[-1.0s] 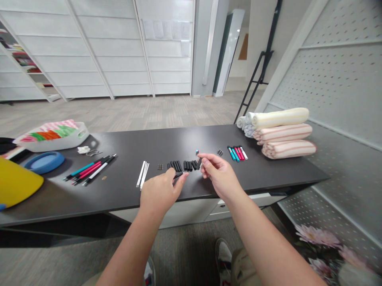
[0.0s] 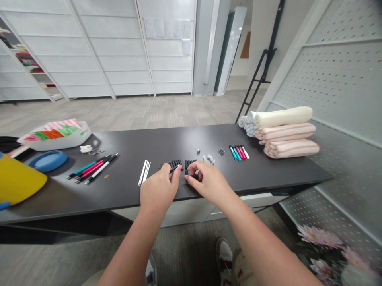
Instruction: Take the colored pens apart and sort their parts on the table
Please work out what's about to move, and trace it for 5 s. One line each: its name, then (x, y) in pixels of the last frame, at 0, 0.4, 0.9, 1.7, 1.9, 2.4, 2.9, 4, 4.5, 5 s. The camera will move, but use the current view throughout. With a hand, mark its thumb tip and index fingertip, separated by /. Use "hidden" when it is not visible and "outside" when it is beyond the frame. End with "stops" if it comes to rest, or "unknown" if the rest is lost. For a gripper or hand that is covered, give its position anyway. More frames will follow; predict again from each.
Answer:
teal pen barrel: (170, 172) (171, 173) (176, 174) (183, 175) (182, 176) (183, 176) (183, 176) (183, 177) (175, 176) (167, 175)
black pen front tube: (175, 168) (177, 168) (184, 173) (188, 175) (187, 174) (189, 175) (190, 176) (193, 174) (194, 171) (202, 159)
white ink refill: hidden hidden hidden hidden hidden hidden hidden hidden (187, 175) (179, 161)
left hand: (178, 169)/(170, 176) (178, 170)/(172, 176) (184, 177)/(184, 174) (184, 179)/(182, 179) (183, 177)/(181, 179) (185, 179)/(182, 178) (186, 180)/(184, 178) (186, 180)/(183, 179) (184, 179)/(186, 175) (175, 170)/(176, 171)
right hand: (187, 178)/(188, 173) (187, 178)/(187, 176) (188, 172)/(189, 172) (190, 170)/(193, 182) (188, 174)/(188, 171) (191, 171)/(193, 175) (193, 176)/(194, 178) (193, 177)/(191, 173) (197, 169)/(197, 169) (208, 158)/(208, 158)

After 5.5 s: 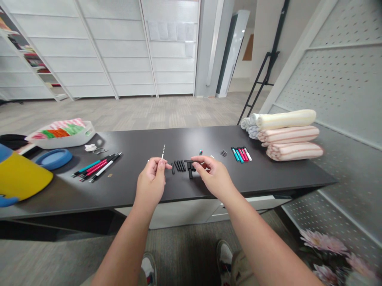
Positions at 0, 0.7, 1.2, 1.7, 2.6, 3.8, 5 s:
teal pen barrel: hidden hidden hidden hidden (170, 177) (133, 177) (156, 181)
black pen front tube: (189, 161) (187, 162) (187, 166) (182, 167) hidden hidden hidden
white ink refill: (163, 153) (162, 154) (162, 155) (164, 155) (184, 165) (125, 154) (173, 168)
small metal spring: (164, 149) (162, 149) (162, 150) (165, 150) (189, 161) hidden hidden
left hand: (163, 161)/(166, 164) (162, 161)/(164, 165) (163, 161)/(165, 165) (164, 162)/(166, 166) (179, 171)/(182, 174) (128, 163)/(134, 165) (165, 174)/(168, 179)
right hand: (195, 164)/(191, 161) (189, 165)/(189, 167) (193, 163)/(188, 159) (189, 170)/(181, 160) (192, 159)/(191, 162) (157, 172)/(157, 174) (177, 162)/(176, 165)

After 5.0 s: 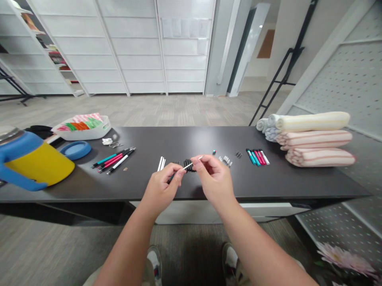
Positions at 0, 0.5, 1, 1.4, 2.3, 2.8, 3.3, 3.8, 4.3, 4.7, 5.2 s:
teal pen barrel: (172, 177) (143, 172) (143, 171) (140, 171) hidden hidden hidden hidden hidden (132, 167) (173, 165)
white ink refill: (187, 166) (169, 174) (161, 185) (164, 178) (164, 178) (164, 178) (164, 178) (164, 178) (163, 178) (162, 173) (163, 171)
left hand: (181, 171)/(183, 176) (143, 157)/(145, 161) (144, 160)/(146, 161) (141, 160)/(143, 161) (135, 158)/(138, 160) (137, 157)/(139, 160) (138, 157)/(141, 159) (139, 157)/(141, 159) (139, 157)/(141, 159) (132, 157)/(136, 157) (166, 158)/(169, 157)
right hand: (195, 160)/(192, 163) (170, 183)/(165, 180) (164, 184)/(160, 182) (171, 155)/(171, 157) (172, 154)/(168, 154) (174, 160)/(170, 162) (175, 163)/(171, 166) (174, 165)/(171, 168) (168, 168)/(167, 174) (166, 162)/(164, 165) (180, 181)/(179, 168)

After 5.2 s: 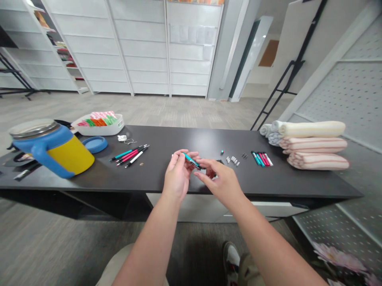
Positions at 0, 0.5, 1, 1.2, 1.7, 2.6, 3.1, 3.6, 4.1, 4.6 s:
teal pen barrel: (191, 160) (215, 161) (228, 156) (232, 158) (224, 164) (249, 164) (250, 163) (249, 160) (247, 159) (254, 153)
left hand: (185, 153)/(186, 153) (210, 160)/(214, 161) (211, 161)/(209, 159) (211, 159)/(207, 159) (213, 160)/(209, 162) (212, 162)/(206, 159) stops
right hand: (196, 175)/(196, 163) (218, 160)/(216, 157) (239, 148)/(233, 150) (239, 150)/(232, 151) (213, 162)/(210, 163) (243, 166)/(246, 169) (243, 165)/(246, 167) (242, 162)/(245, 165) (239, 159)/(240, 162) (244, 151)/(243, 154)

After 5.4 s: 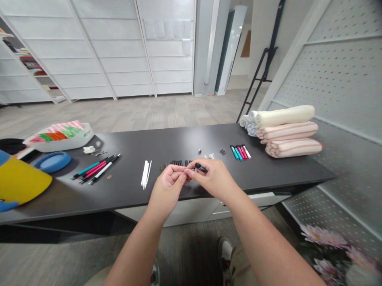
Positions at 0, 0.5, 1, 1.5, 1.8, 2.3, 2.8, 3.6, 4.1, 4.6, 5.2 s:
teal pen barrel: (202, 168) (216, 163) (218, 161) (214, 177) (214, 176) (233, 159) (242, 156) (254, 151) (249, 151) stops
small white pen plunger: (185, 170) (207, 163) (207, 162) (207, 168) (206, 165) stops
left hand: (188, 172)/(186, 170) (187, 171)/(185, 172) (187, 172)/(186, 173) (187, 172)/(186, 173) (186, 171)/(186, 173) (187, 172)/(186, 173) (187, 172)/(186, 174) (187, 172)/(187, 175) (185, 176)/(186, 178) (100, 171)/(100, 170) (102, 169)/(100, 167)
right hand: (189, 170)/(188, 172) (209, 163)/(212, 165) (210, 163)/(212, 163) (210, 178)/(208, 172) (210, 175)/(208, 168) (227, 161)/(233, 157) (258, 150)/(257, 152) (257, 156)/(256, 154) (254, 153)/(252, 151) (243, 146)/(242, 141) (228, 155)/(226, 151)

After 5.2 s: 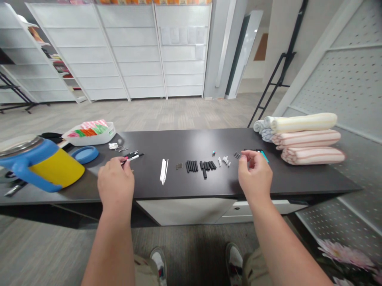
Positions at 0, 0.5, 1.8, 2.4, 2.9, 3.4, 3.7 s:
white pen with black grip: (134, 158) (184, 162) (203, 177) stops
left hand: (129, 163)/(126, 161) (184, 177)/(189, 171) (199, 182)/(202, 176) stops
right hand: (244, 158)/(242, 154) (210, 173)/(207, 168) (210, 171)/(215, 184) (210, 171)/(211, 180) (211, 175)/(208, 173) stops

